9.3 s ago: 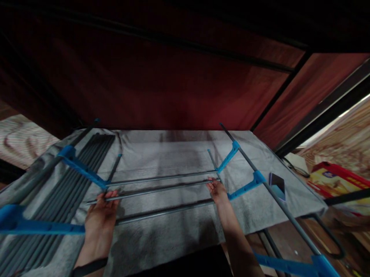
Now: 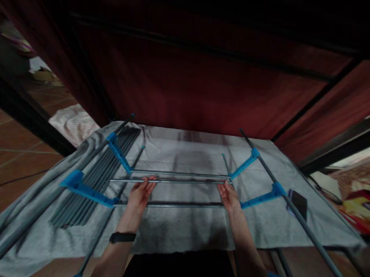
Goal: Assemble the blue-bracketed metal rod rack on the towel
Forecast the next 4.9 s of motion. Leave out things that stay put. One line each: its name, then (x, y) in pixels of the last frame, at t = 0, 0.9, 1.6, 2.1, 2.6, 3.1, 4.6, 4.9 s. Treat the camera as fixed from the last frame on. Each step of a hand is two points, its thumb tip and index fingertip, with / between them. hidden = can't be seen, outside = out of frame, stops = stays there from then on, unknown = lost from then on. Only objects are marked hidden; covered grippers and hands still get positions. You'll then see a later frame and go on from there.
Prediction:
silver metal rod: (174, 181) (176, 182) (179, 185) (180, 186) (182, 186) (184, 186) (179, 182) (176, 182)
left hand: (148, 182)/(147, 180) (146, 181)/(150, 179) (145, 182)/(145, 180) (138, 182)/(138, 180) (126, 182)/(124, 180) (127, 182)/(126, 178) (134, 179)/(135, 177) (137, 178)/(137, 178)
right hand: (226, 182)/(227, 185) (230, 182)/(229, 182) (232, 187)/(233, 184) (233, 190)/(235, 186) (233, 192)/(237, 186) (234, 186)/(234, 186) (228, 183)/(230, 183) (230, 182)/(231, 184)

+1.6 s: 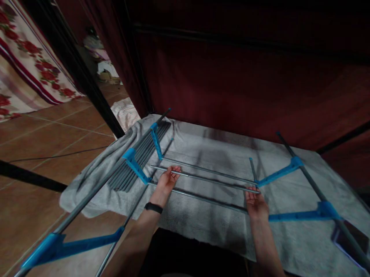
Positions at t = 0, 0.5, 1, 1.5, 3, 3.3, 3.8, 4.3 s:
left hand: (172, 169)/(173, 167) (167, 167)/(167, 166) (158, 166)/(156, 164) (158, 166)/(158, 162) (164, 164)/(165, 163) (166, 164)/(166, 164) stops

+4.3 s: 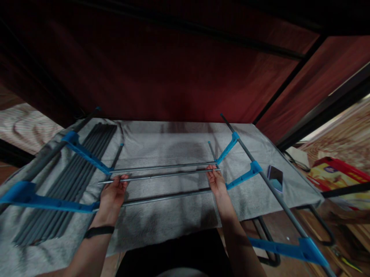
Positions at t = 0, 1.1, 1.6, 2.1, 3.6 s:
right hand: (212, 169)/(215, 168) (224, 169)/(219, 173) (221, 171)/(219, 171) (216, 174)/(219, 173) (212, 174)/(213, 172)

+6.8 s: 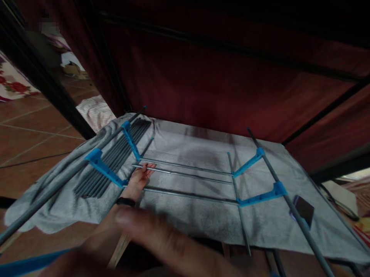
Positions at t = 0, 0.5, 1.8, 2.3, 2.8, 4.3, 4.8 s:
silver metal rod: (184, 174) (187, 176) (208, 151) (185, 160) (179, 172) (186, 177) (181, 173)
left hand: (147, 168)/(148, 165) (147, 167)/(146, 165) (178, 168)/(180, 161) (155, 167)/(162, 161) (152, 171)/(157, 168) (143, 166)/(138, 166) (151, 162)/(149, 162)

